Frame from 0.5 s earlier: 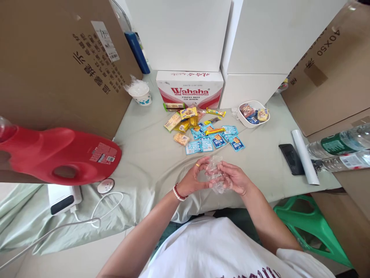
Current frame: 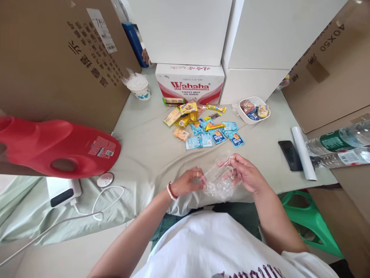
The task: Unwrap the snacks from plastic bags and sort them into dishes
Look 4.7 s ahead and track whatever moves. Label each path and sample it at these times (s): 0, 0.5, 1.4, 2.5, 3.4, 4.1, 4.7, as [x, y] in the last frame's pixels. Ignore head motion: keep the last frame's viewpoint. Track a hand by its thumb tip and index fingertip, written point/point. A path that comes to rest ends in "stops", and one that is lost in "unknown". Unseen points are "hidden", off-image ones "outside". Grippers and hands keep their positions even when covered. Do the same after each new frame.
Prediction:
clear plastic wrap sheet: [220, 181] [196, 176] [201, 166] [209, 177] [208, 176] [205, 176] [206, 187]
green and cream snack packets: [174, 100] [174, 100] [174, 100] [174, 100] [174, 100] [171, 102] [205, 165]
right hand: [229, 159]/[230, 164] [220, 171]/[220, 164] [216, 148]/[216, 150] [226, 165]/[227, 161] [175, 114]/[175, 111] [173, 99]/[173, 102] [216, 168]/[212, 169]

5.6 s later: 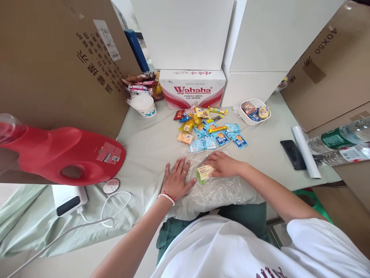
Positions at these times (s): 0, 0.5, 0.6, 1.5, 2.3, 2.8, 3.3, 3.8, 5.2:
clear plastic wrap sheet: [217, 189] [211, 189] [211, 189] [207, 189] [207, 189] [211, 182] [207, 183] [208, 176] [207, 172]
green and cream snack packets: [205, 173] [213, 174] [215, 176] [204, 172] [205, 176] [215, 163] [202, 181] [210, 178] [210, 178]
left hand: [194, 178]/[189, 162] [195, 178]/[188, 160] [195, 178]/[188, 160] [194, 179]/[188, 161] [194, 193]/[195, 172] [191, 200]/[188, 169] [190, 199]/[188, 169] [184, 204]/[192, 189] [183, 192]/[188, 190]
right hand: [211, 175]/[205, 165] [221, 178]/[215, 166] [222, 180]/[217, 167] [213, 186]/[209, 174] [217, 180]/[210, 171] [223, 169]/[216, 158] [212, 183]/[205, 174] [224, 195]/[219, 186] [227, 196]/[222, 176]

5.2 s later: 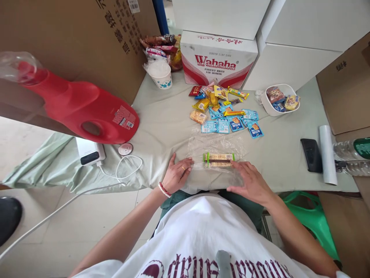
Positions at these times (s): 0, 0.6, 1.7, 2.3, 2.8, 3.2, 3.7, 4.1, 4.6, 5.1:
clear plastic wrap sheet: [215, 154] [213, 150] [220, 156] [222, 159] [228, 159] [234, 163] [227, 160] [215, 153] [217, 152] [228, 146]
green and cream snack packets: [219, 160] [219, 160] [221, 155] [224, 157] [226, 157] [225, 158] [223, 157] [216, 153] [221, 152] [230, 145]
left hand: [189, 168]/[193, 167] [184, 150]/[186, 146] [205, 147]/[197, 148] [213, 162]/[223, 154] [213, 163]/[223, 158] [214, 168]/[223, 157] [214, 168]/[224, 159] [212, 171]/[224, 159] [208, 167]/[212, 154] [208, 159]/[209, 153]
right hand: [232, 180]/[230, 161] [234, 141]/[233, 134] [219, 167]/[209, 163] [241, 170]/[232, 168] [244, 164]/[238, 165] [261, 156]/[255, 155] [242, 163]/[241, 165] [224, 155]/[222, 156] [216, 162]/[211, 152] [230, 147]/[226, 144]

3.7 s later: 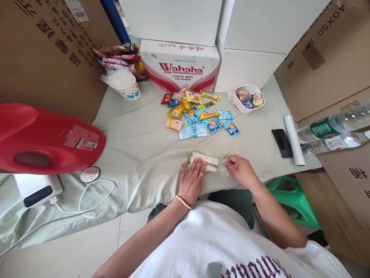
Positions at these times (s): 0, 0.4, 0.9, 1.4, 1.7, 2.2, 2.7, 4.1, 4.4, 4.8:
clear plastic wrap sheet: [209, 163] [197, 158] [198, 158] [207, 149] [207, 154] [268, 103] [250, 93] [255, 93] stops
green and cream snack packets: [204, 161] [196, 158] [201, 158] [207, 149] [207, 153] [268, 103] [250, 93] [255, 93] stops
white paper bowl with blue print: [128, 88] [128, 88] [128, 88] [128, 88] [128, 88] [128, 88] [128, 88] [210, 151] [210, 151] [213, 148]
white wad of plastic bags: [121, 79] [121, 79] [121, 79] [121, 79] [121, 79] [121, 79] [121, 79] [208, 149] [217, 142] [236, 128]
left hand: [198, 175]/[206, 163] [197, 177]/[207, 163] [190, 175]/[192, 161] [188, 167]/[189, 160] [210, 161]/[205, 153] [183, 165]/[180, 160] [159, 152]/[157, 151] [202, 158]/[210, 151] [199, 156]/[207, 146] [204, 154]/[211, 147]
right hand: [224, 163]/[223, 166] [206, 159]/[204, 160] [199, 168]/[193, 158] [209, 150]/[205, 148] [212, 151]/[207, 145] [273, 102]/[270, 99] [256, 90]/[256, 90] [214, 151]/[208, 141] unknown

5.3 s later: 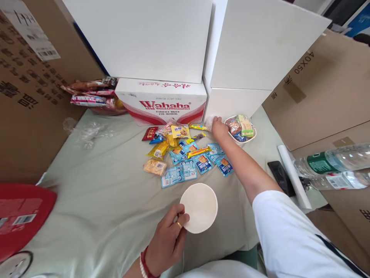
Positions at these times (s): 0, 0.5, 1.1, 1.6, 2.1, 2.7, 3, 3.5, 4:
white paper bowl with blue print: [199, 208] [215, 209] [277, 106] hidden hidden hidden hidden hidden hidden
crumpled clear plastic scrap: [90, 133] [90, 133] [90, 133] [90, 133] [101, 131] [200, 116] [219, 119] hidden hidden
left hand: [181, 221]/[192, 219] [200, 216]/[207, 223] [164, 218]/[166, 210] [143, 165]/[144, 164] [115, 131]/[103, 130] [206, 122]/[206, 121] [218, 120]/[220, 122] [195, 120]/[197, 121] unknown
right hand: [217, 121]/[216, 117] [240, 229]/[230, 210] [281, 110]/[283, 107] [252, 177]/[248, 175] [247, 188]/[244, 184] stops

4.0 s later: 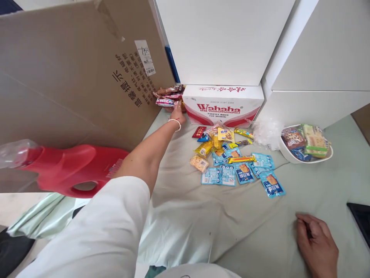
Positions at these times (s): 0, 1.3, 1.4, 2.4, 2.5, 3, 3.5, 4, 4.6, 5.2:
clear plastic wrap sheet: hidden hidden hidden [260, 223] [261, 226] [251, 216] [233, 213] [251, 206] [262, 217] [239, 223]
right hand: [300, 222]/[297, 216] [310, 176]/[305, 176] [299, 157]/[296, 156] [277, 202]/[277, 203] [275, 205]/[274, 205] [283, 215]/[282, 215] [267, 219]/[265, 218] [267, 219]/[264, 217] [271, 236]/[267, 229] [289, 219]/[288, 213]

